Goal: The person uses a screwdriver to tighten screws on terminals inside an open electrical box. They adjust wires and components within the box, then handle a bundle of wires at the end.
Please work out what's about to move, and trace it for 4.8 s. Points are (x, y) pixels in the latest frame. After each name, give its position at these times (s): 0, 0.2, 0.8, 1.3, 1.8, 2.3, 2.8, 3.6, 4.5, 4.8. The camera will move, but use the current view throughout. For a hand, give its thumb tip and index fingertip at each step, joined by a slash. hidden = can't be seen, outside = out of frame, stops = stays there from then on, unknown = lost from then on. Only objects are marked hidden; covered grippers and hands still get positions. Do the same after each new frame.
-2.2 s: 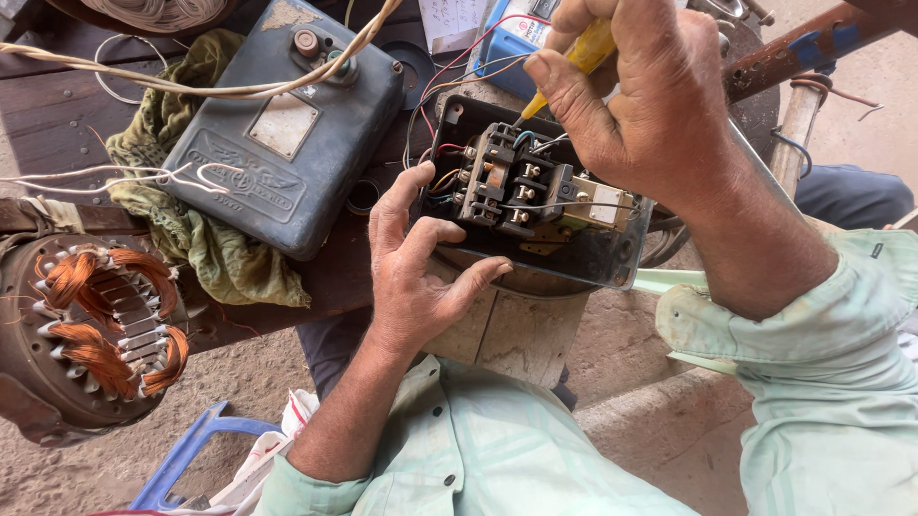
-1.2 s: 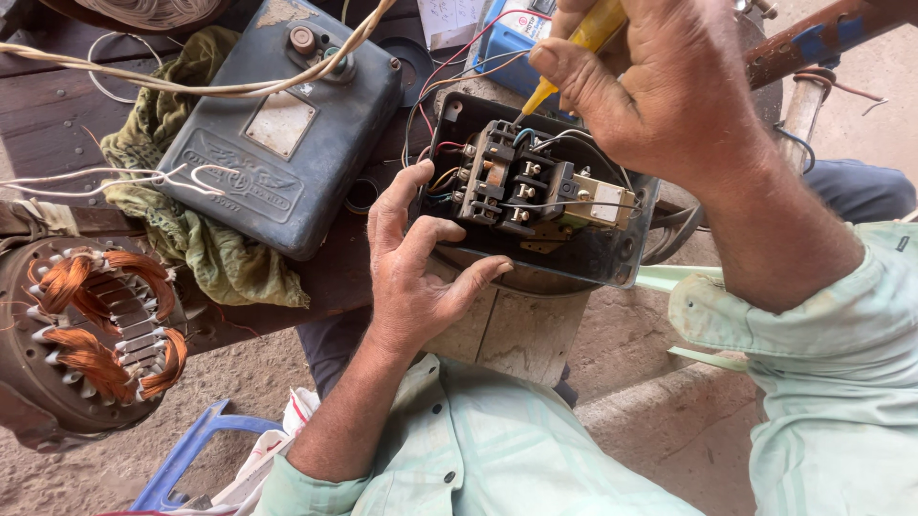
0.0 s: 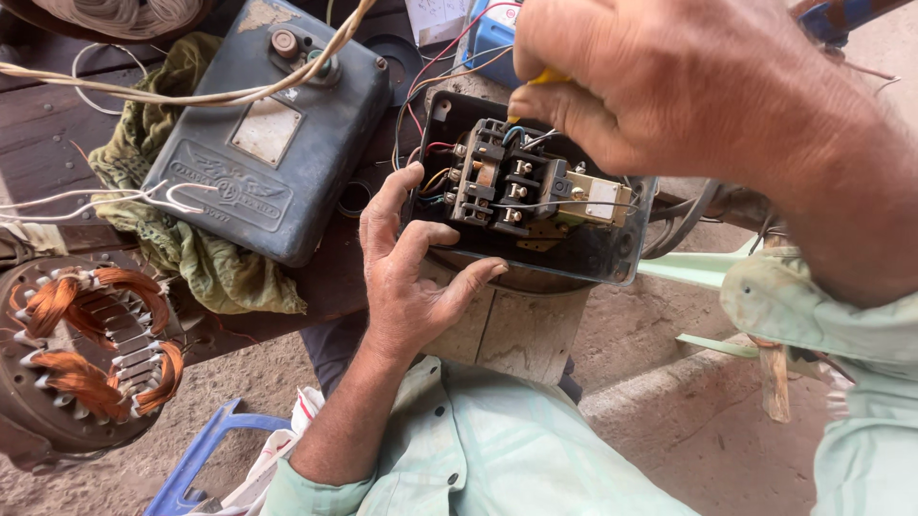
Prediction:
yellow tester screwdriver: (546, 79) (554, 71) (568, 94) (564, 88) (539, 96) (604, 71) (642, 125) (627, 122) (596, 113) (504, 118)
right hand: (532, 103)/(560, 67) (529, 90)/(558, 54) (549, 107)/(574, 91) (544, 119)/(575, 73) (518, 123)/(546, 85) (587, 106)/(617, 66) (635, 124)/(660, 111) (612, 136)/(654, 107) (610, 123)/(629, 99) (506, 128)/(518, 98)

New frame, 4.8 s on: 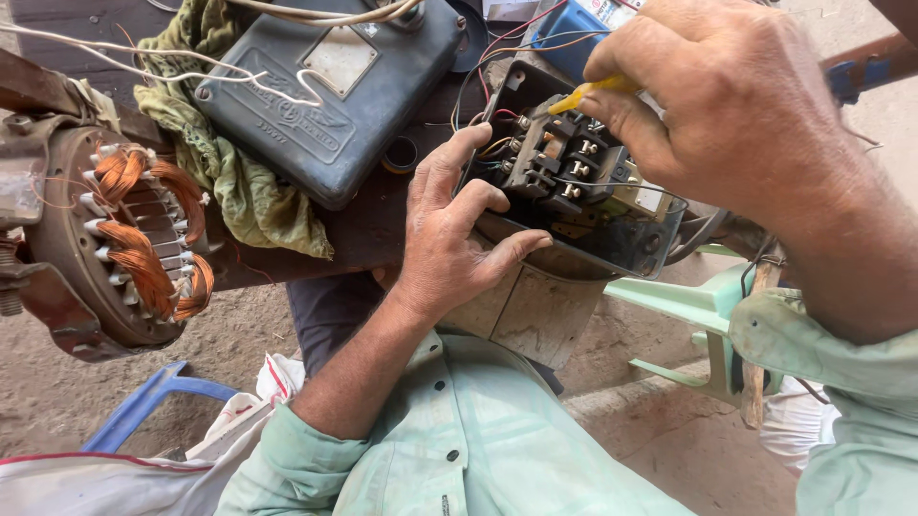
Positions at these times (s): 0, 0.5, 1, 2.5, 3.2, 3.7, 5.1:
yellow tester screwdriver: (597, 89) (589, 72) (575, 81) (560, 127) (567, 121) (569, 114) (554, 154)
left hand: (543, 242)/(499, 213) (543, 239)/(497, 211) (541, 241)/(496, 211) (542, 241)/(498, 215) (541, 242)/(495, 216) (542, 243)/(498, 215) (513, 212)/(481, 172)
right hand: (594, 99)/(618, 71) (553, 91)/(591, 60) (566, 95)/(595, 67) (574, 142)/(562, 113) (570, 135)/(567, 109) (553, 129)/(572, 103) (540, 175)/(553, 145)

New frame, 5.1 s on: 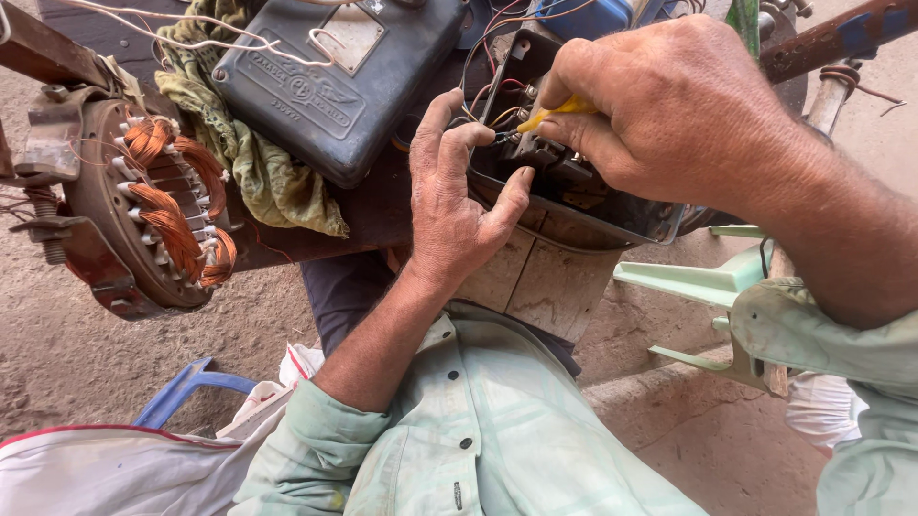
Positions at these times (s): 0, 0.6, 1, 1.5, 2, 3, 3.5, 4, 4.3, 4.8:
yellow tester screwdriver: (565, 107) (592, 110) (573, 108) (573, 103) (565, 100) (553, 113) (550, 115) (549, 123) (548, 129) (554, 130)
left hand: (525, 178)/(492, 137) (503, 156)/(491, 141) (502, 141)/(493, 136) (502, 141)/(492, 139) (502, 140)/(493, 138) (502, 142)/(494, 137) (501, 143)/(495, 135) (508, 146)/(501, 132) (501, 148)/(494, 136) (508, 139)/(514, 128)
right hand: (552, 129)/(564, 98) (567, 129)/(594, 99) (562, 126)/(579, 96) (559, 125)/(585, 92) (551, 120)/(576, 83) (562, 123)/(583, 97) (560, 118)/(596, 90) (542, 126)/(568, 97) (536, 140)/(548, 103) (543, 143)/(539, 125)

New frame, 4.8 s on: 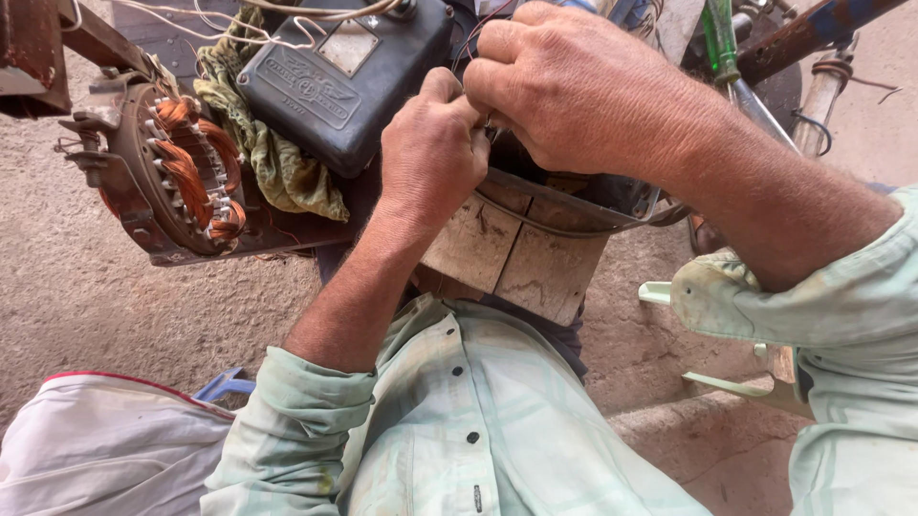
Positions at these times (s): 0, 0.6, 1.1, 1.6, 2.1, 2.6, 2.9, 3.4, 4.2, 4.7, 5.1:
yellow tester screwdriver: (510, 101) (518, 104) (621, 78) (480, 153) outside (506, 74) (493, 123) (512, 158) (513, 112) (509, 169) (512, 113)
left hand: (483, 124)/(486, 112) (494, 121)/(488, 122) (480, 120)/(474, 106) (476, 145)/(432, 25) (488, 130)/(444, 30) (479, 121)/(422, 19) (479, 112)/(421, 19) (483, 118)/(431, 20) (478, 121)/(442, 40) (479, 118)/(439, 39) (481, 116)/(438, 30)
right hand: (502, 114)/(495, 96) (509, 121)/(521, 86) (531, 68)/(550, 58) (486, 137)/(465, 115) (549, 43)/(572, 52) (464, 95)/(519, 80) (479, 128)/(504, 116) (498, 129)/(503, 119) (502, 131)/(503, 117) (492, 126)/(494, 114) (492, 130)/(503, 108)

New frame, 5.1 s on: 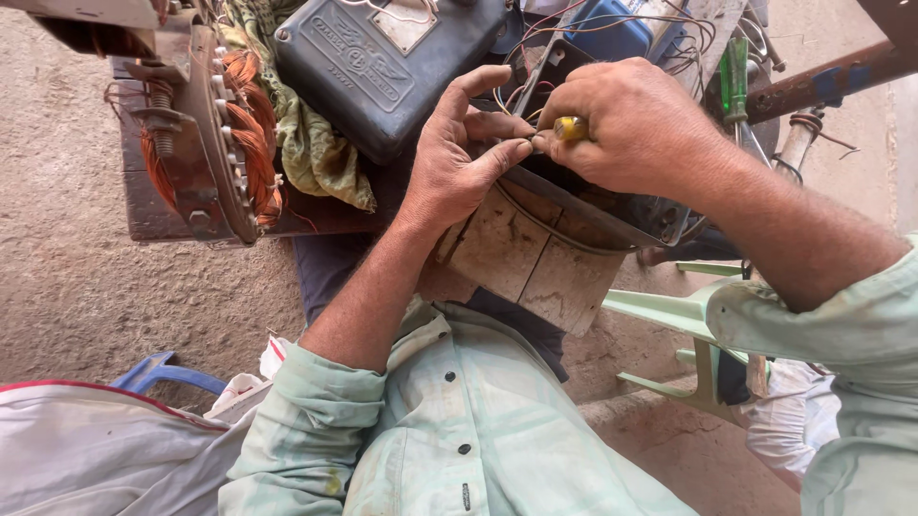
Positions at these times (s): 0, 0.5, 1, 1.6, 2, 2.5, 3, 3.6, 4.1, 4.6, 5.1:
yellow tester screwdriver: (568, 129) (554, 167) (567, 159) (617, 149) (758, 155) (615, 163) (557, 164) (636, 169) (707, 168) (742, 161) (680, 109)
left hand: (551, 130)/(524, 33) (514, 94)/(508, 63) (534, 164)/(532, 117) (535, 152)/(532, 131) (537, 138)/(538, 122) (534, 150)/(528, 134) (524, 150)/(524, 136) (527, 145)/(524, 135) (532, 141)/(535, 128) (527, 141)/(532, 120) (522, 139)/(523, 126)
right hand: (546, 142)/(557, 122) (547, 136)/(547, 123) (565, 142)/(564, 127) (602, 111)/(610, 103) (779, 129)/(702, 111) (582, 143)/(593, 121) (546, 152)/(564, 150) (606, 139)/(607, 118) (668, 106)/(679, 94) (840, 159)/(753, 97) (685, 132)/(724, 70)

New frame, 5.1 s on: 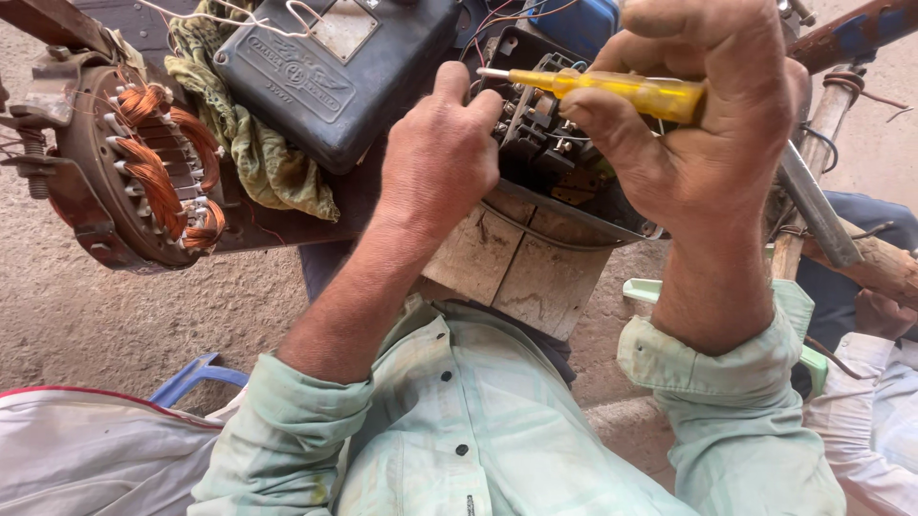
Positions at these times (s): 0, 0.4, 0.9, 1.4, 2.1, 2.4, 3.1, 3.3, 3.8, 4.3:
yellow tester screwdriver: (600, 90) (589, 77) (590, 70) (547, 90) (538, 94) (542, 90) (546, 87) (546, 85) (530, 102) (528, 105)
right hand: (606, 115)/(645, 39) (579, 93)/(599, 55) (567, 81)/(584, 56) (531, 96)/(546, 73) (509, 88)/(549, 79) (511, 80)/(553, 75) (516, 76)/(561, 75) (515, 72)/(559, 74) (521, 121)/(523, 90) (530, 114)/(525, 81)

